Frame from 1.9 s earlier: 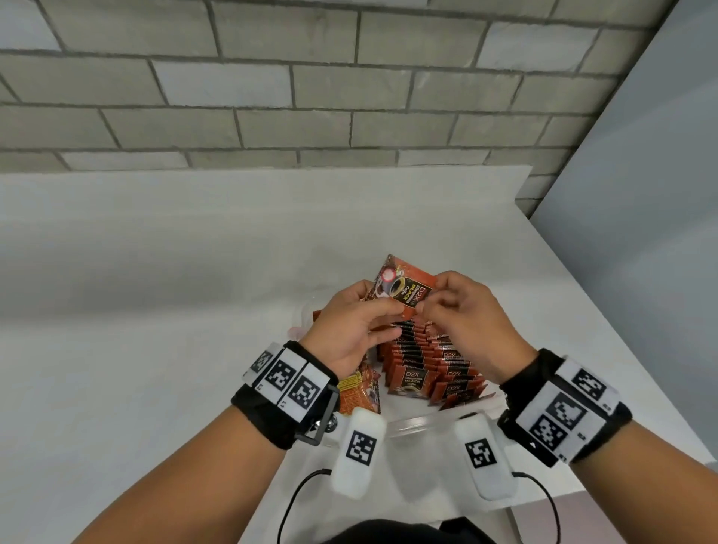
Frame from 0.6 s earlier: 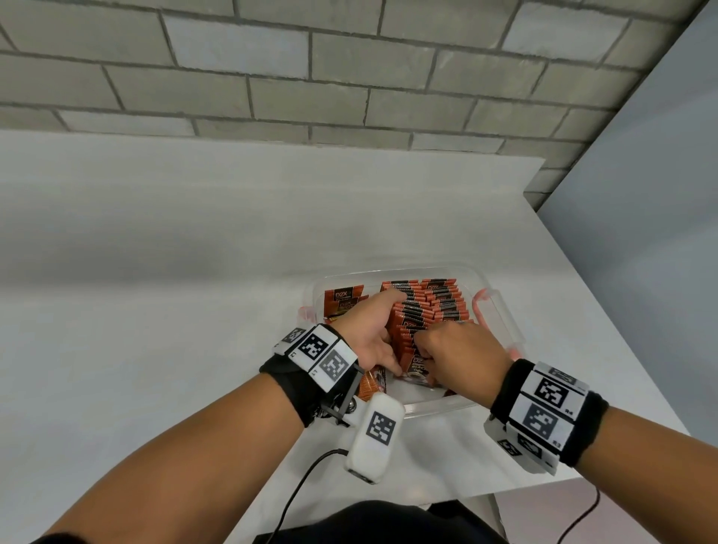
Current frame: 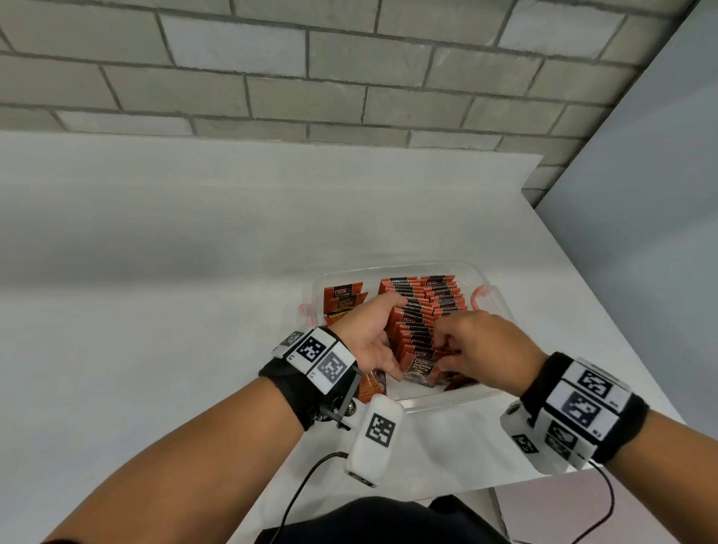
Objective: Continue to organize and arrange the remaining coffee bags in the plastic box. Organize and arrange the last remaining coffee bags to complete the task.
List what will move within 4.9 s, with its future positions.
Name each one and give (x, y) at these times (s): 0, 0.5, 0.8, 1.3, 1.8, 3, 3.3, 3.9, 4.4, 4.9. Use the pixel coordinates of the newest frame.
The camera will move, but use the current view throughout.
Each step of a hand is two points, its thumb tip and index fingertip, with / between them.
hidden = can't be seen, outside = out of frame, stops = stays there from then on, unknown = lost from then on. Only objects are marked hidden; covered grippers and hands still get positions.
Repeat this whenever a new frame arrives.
small stack of orange coffee sachets: (371, 385) (371, 385) (371, 385) (371, 385) (371, 385) (329, 370) (332, 368) (330, 284) (269, 293) (266, 281)
left hand: (407, 306)/(408, 326) (410, 310)/(403, 323) (410, 310)/(397, 322) (411, 313)/(400, 324) (375, 274)/(374, 281) (317, 322)/(308, 305) (316, 321)/(307, 304) (365, 287)/(382, 288) (292, 295)/(310, 264) (297, 289)/(310, 272)
right hand: (436, 361)/(439, 347) (464, 350)/(465, 357) (471, 349)/(475, 356) (467, 348)/(467, 357) (436, 345)/(440, 343) (346, 386)/(338, 354) (348, 387)/(329, 353) (336, 305)/(327, 272) (359, 370)/(367, 367) (362, 305)/(356, 301)

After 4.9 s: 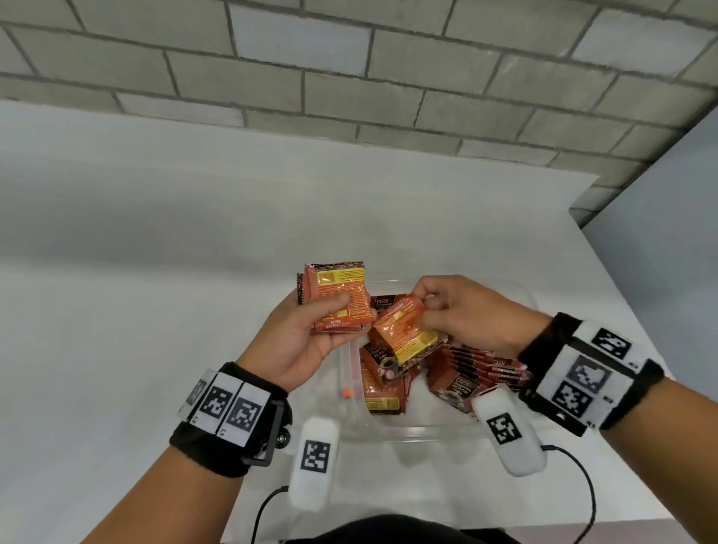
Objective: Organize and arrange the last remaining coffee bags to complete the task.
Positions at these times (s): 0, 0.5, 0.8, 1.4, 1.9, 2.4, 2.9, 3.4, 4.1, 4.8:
small stack of orange coffee sachets: (338, 296) (450, 305) (489, 318) (512, 311) (507, 318) (529, 314) (543, 379) (552, 375) (531, 341) (501, 354)
left hand: (349, 299)/(361, 281) (449, 334)/(436, 297) (451, 318)/(448, 305) (431, 309)/(439, 300) (420, 305)/(427, 304) (468, 290)/(467, 289) (475, 323)/(486, 327) (507, 348)/(507, 322) (480, 338)/(490, 318) (469, 309)/(475, 307)
right hand: (411, 321)/(406, 316) (462, 308)/(464, 295) (469, 315)/(459, 310) (494, 306)/(486, 290) (484, 314)/(477, 296) (472, 306)/(459, 289) (430, 389)/(441, 268) (428, 380)/(447, 269) (425, 364)/(446, 268) (502, 303)/(504, 302)

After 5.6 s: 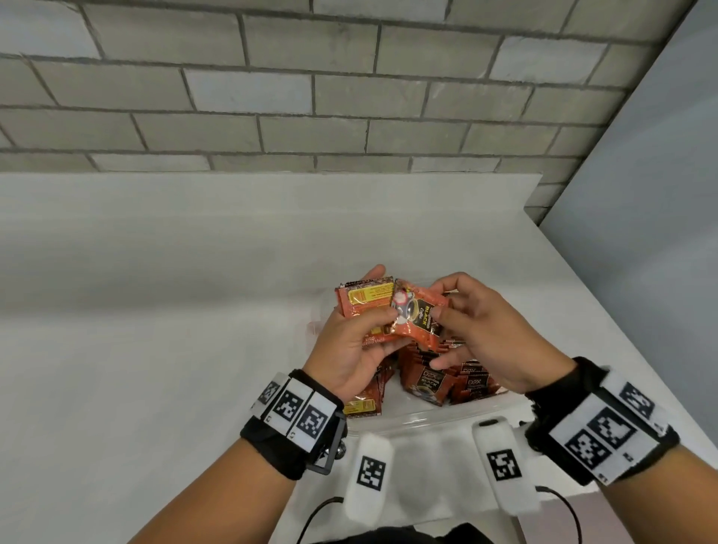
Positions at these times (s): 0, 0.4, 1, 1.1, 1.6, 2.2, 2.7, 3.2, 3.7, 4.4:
small stack of orange coffee sachets: (368, 307) (360, 299) (347, 304) (343, 304) (346, 305) (352, 310) (367, 315) (356, 311) (367, 309) (361, 317)
orange and black coffee sachet: (417, 314) (420, 306) (417, 328) (420, 366) (423, 388) (425, 390) (430, 383) (430, 383) (430, 383) hidden
orange and black coffee sachet: hidden hidden hidden hidden hidden hidden (395, 326) (394, 311) (406, 329) (426, 395)
left hand: (399, 313)/(393, 268) (396, 314)/(381, 273) (370, 290)/(366, 283) (361, 289)/(360, 282) (363, 290)/(363, 288) (363, 292)/(367, 294) (402, 314)/(406, 302) (383, 295)/(392, 298) (395, 307)/(400, 300) (380, 302)/(382, 302)
right hand: (428, 304)/(425, 295) (435, 306)/(437, 301) (439, 328)/(438, 318) (435, 358)/(434, 355) (438, 365)/(433, 373) (432, 370)/(431, 368) (418, 305)/(414, 284) (407, 335)/(416, 335) (419, 314)/(407, 302) (434, 377)/(436, 384)

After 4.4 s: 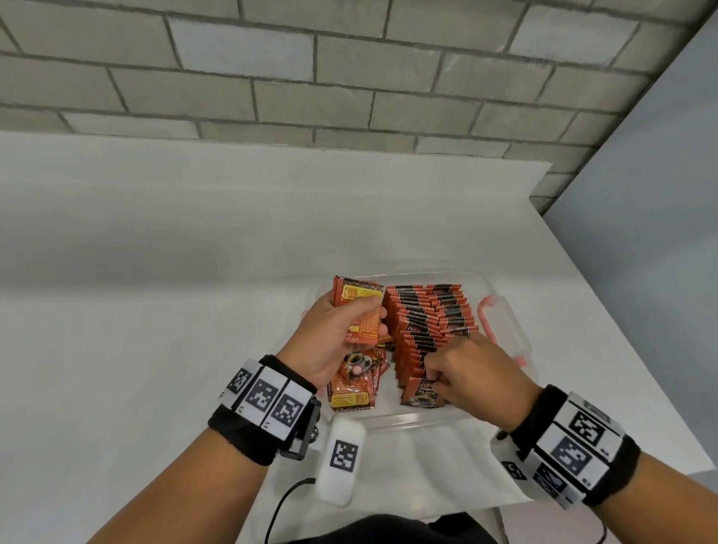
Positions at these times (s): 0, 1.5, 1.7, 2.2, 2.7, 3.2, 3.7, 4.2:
small stack of orange coffee sachets: (359, 310) (355, 302) (356, 304) (353, 309) (352, 313) (351, 314) (355, 318) (380, 306)
orange and black coffee sachet: hidden (396, 301) (398, 303) (431, 374) (429, 391) (428, 397) (427, 399) (429, 392)
left hand: (381, 295)/(382, 294) (386, 294)/(396, 289) (389, 301)/(397, 289) (375, 294)/(376, 301) (373, 297)/(378, 299) (373, 299)/(378, 296) (368, 307)/(375, 307) (416, 320)/(416, 306)
right hand: (433, 374)/(434, 382) (401, 339)/(405, 335) (412, 313)/(406, 289) (441, 360)/(433, 363) (449, 385)/(443, 391) (444, 380)/(443, 393) (437, 392)/(445, 387) (419, 307)/(421, 302)

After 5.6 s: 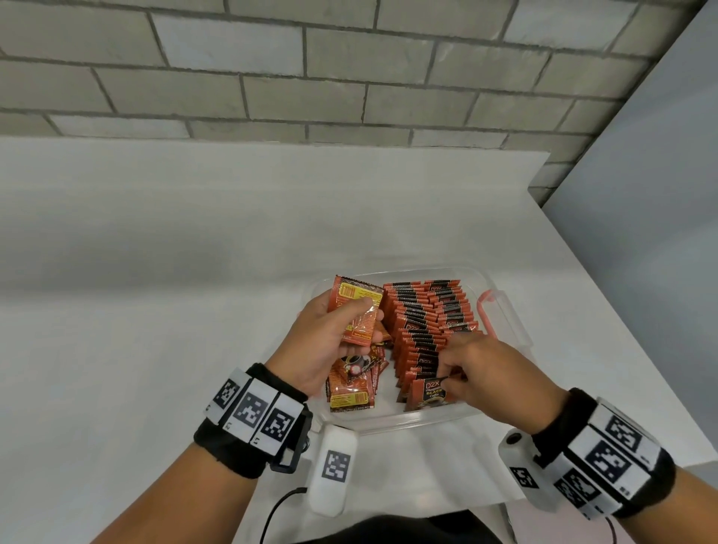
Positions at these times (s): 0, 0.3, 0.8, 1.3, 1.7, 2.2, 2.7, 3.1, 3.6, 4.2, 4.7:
orange and black coffee sachet: (356, 310) (356, 310) (357, 311) (365, 313) (430, 317) (435, 297) (490, 351) (479, 386) (479, 390) stops
left hand: (370, 296)/(376, 295) (371, 297)/(377, 297) (370, 298)/(377, 297) (362, 310)/(375, 298) (426, 322)/(434, 306) (427, 303)/(430, 283) (416, 297)/(424, 307) (426, 317)/(432, 325) (424, 326)/(426, 332) (421, 327)/(422, 335) (327, 263)/(334, 270)
right hand: (437, 379)/(435, 380) (439, 382)/(445, 388) (436, 391)/(440, 386) (446, 367)/(451, 357) (446, 310)/(440, 300) (452, 335)/(447, 322) (494, 337)/(480, 335) (488, 373)/(473, 375) (486, 376)/(477, 378) (486, 379)/(482, 382) (438, 349)/(433, 336)

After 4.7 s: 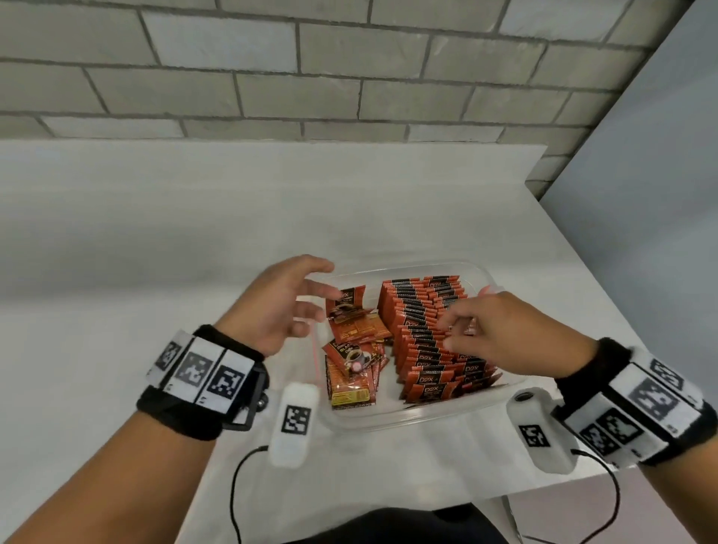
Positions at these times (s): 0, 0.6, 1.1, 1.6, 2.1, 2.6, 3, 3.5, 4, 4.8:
loose bunch of orange coffee sachets: (358, 343) (321, 351) (328, 354) (327, 361) (332, 370) (339, 384) (342, 379) (359, 318) (447, 278) (447, 257)
left hand: (325, 261)/(332, 268) (316, 306)/(308, 286) (315, 304)/(308, 284) (315, 304)/(309, 285) (315, 304)/(309, 287) (314, 305)/(308, 287) (312, 303)/(307, 288) (308, 288)/(297, 274) (406, 270)/(445, 281) (409, 256)/(429, 247)
right hand: (437, 345)/(432, 332) (342, 371)/(350, 339) (351, 336)/(352, 330) (351, 354)/(337, 323) (352, 379)/(346, 340) (356, 394)/(342, 352) (357, 384)/(339, 345) (376, 325)/(364, 310) (416, 294)/(392, 264) (437, 254)/(424, 245)

